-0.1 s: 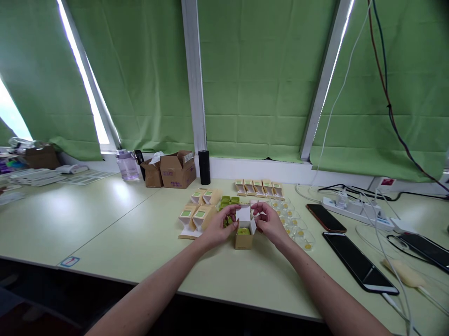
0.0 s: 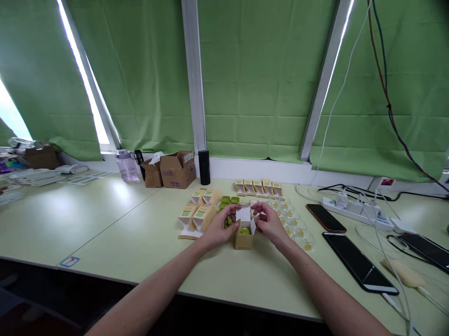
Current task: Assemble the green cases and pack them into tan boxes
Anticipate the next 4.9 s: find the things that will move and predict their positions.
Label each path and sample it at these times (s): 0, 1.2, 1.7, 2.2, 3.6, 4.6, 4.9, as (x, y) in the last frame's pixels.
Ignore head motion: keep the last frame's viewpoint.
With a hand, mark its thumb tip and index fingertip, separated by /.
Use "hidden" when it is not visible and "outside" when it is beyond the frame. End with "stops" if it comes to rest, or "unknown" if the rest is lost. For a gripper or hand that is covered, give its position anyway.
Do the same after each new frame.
left hand: (240, 223)/(242, 210) (241, 227)/(239, 213) (239, 227)/(239, 213) (239, 226)/(236, 211) (237, 229)/(238, 229) (236, 232)/(236, 235) (236, 233)/(236, 237)
right hand: (255, 222)/(252, 210) (246, 225)/(248, 212) (246, 225)/(247, 213) (247, 225)/(247, 212) (253, 233)/(251, 233) (252, 235)/(251, 237) (252, 236)/(252, 239)

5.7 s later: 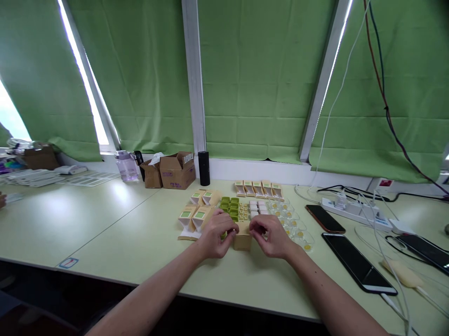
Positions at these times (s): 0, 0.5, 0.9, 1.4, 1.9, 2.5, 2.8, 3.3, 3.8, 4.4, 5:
tan cardboard box: (243, 236) (243, 236) (243, 236) (245, 237) (246, 235) (246, 235) (247, 235) (245, 232) (230, 180) (228, 188) (226, 183)
left hand: (236, 232)/(237, 236) (231, 226)/(239, 225) (229, 223)/(235, 226) (230, 226)/(237, 227) (232, 229)/(236, 233) (235, 222)/(238, 220) (247, 236)/(250, 218) (243, 231)/(254, 217) (229, 182)/(235, 172) (226, 191)/(231, 182) (229, 196)/(229, 190)
right hand: (254, 234)/(254, 235) (255, 238)/(246, 222) (259, 229)/(252, 222) (259, 236)/(249, 220) (258, 226)/(253, 217) (263, 220)/(260, 217) (263, 219)/(260, 216) (262, 218)/(261, 214) (261, 217)/(259, 214) (259, 220)/(256, 216) (258, 221)/(254, 216)

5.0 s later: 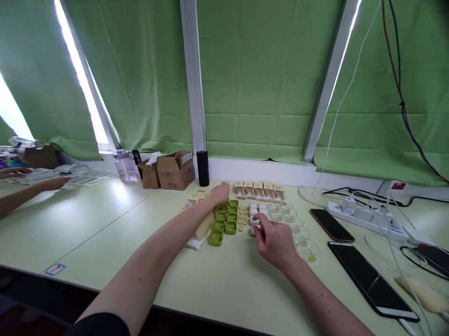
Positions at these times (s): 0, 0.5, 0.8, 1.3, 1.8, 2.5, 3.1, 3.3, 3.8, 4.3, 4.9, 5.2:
green case shell: (215, 239) (215, 239) (215, 239) (215, 239) (216, 240) (229, 233) (241, 226) stops
right hand: (258, 228)/(253, 222) (255, 229)/(251, 223) (255, 231)/(251, 225) (252, 235)/(249, 234) (251, 236)/(249, 239) (240, 244)/(237, 227) (248, 233)/(247, 217) stops

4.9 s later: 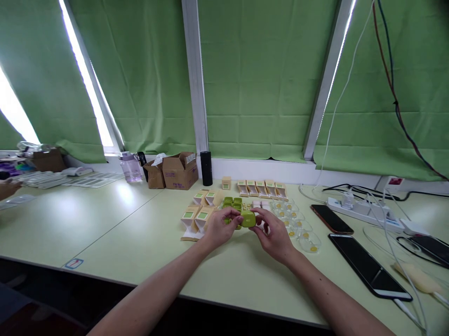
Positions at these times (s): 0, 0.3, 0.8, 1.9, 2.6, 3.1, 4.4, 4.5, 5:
green case shell: (248, 219) (250, 218) (251, 217) (241, 209) (241, 209) (240, 207) (245, 215) stops
left hand: (243, 216)/(241, 220) (239, 216)/(241, 219) (242, 219)/(243, 219) (239, 217)/(239, 201) (241, 218)/(238, 202) (240, 217)/(236, 202) (243, 225)/(243, 208) stops
right hand: (253, 225)/(250, 212) (253, 227)/(252, 211) (254, 225)/(252, 213) (256, 223)/(249, 224) (252, 233)/(247, 235) (254, 227)/(249, 231) (264, 207)/(265, 218) (264, 206)/(266, 218) (259, 213)/(259, 211)

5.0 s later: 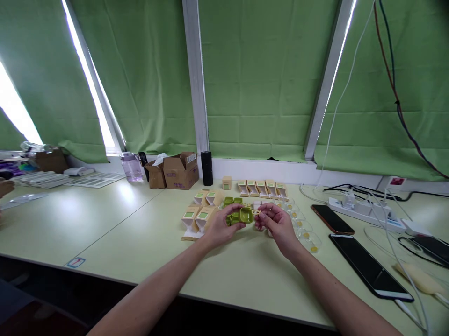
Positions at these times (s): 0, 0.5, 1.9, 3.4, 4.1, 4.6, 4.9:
left hand: (244, 225)/(244, 207) (245, 226)/(245, 209) (248, 230)/(250, 213) (246, 228)/(251, 212) (242, 218)/(243, 220) (243, 219)/(243, 223) (243, 219)/(242, 223)
right hand: (259, 213)/(259, 211) (255, 218)/(254, 216) (253, 221)/(249, 222) (253, 228)/(246, 211) stops

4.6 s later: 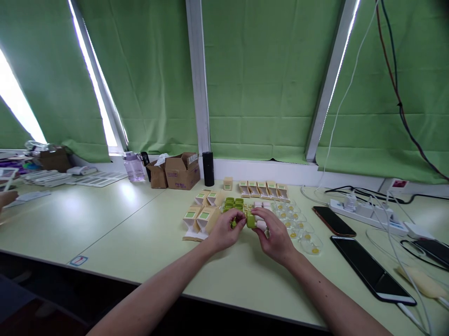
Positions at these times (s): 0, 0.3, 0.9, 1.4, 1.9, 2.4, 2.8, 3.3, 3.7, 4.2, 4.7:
left hand: (245, 220)/(244, 223) (244, 219)/(243, 224) (244, 219)/(242, 224) (244, 218)/(241, 224) (242, 218)/(239, 223) (235, 211)/(234, 216) (246, 224)/(247, 211) (249, 227)/(251, 209) stops
right hand: (256, 227)/(251, 213) (256, 226)/(250, 214) (255, 226)/(251, 213) (256, 227)/(251, 213) (257, 226)/(252, 212) (259, 225)/(255, 210) (260, 225)/(252, 210) (256, 226)/(250, 219) (256, 226)/(248, 218) (256, 226)/(246, 217) (256, 226)/(247, 222)

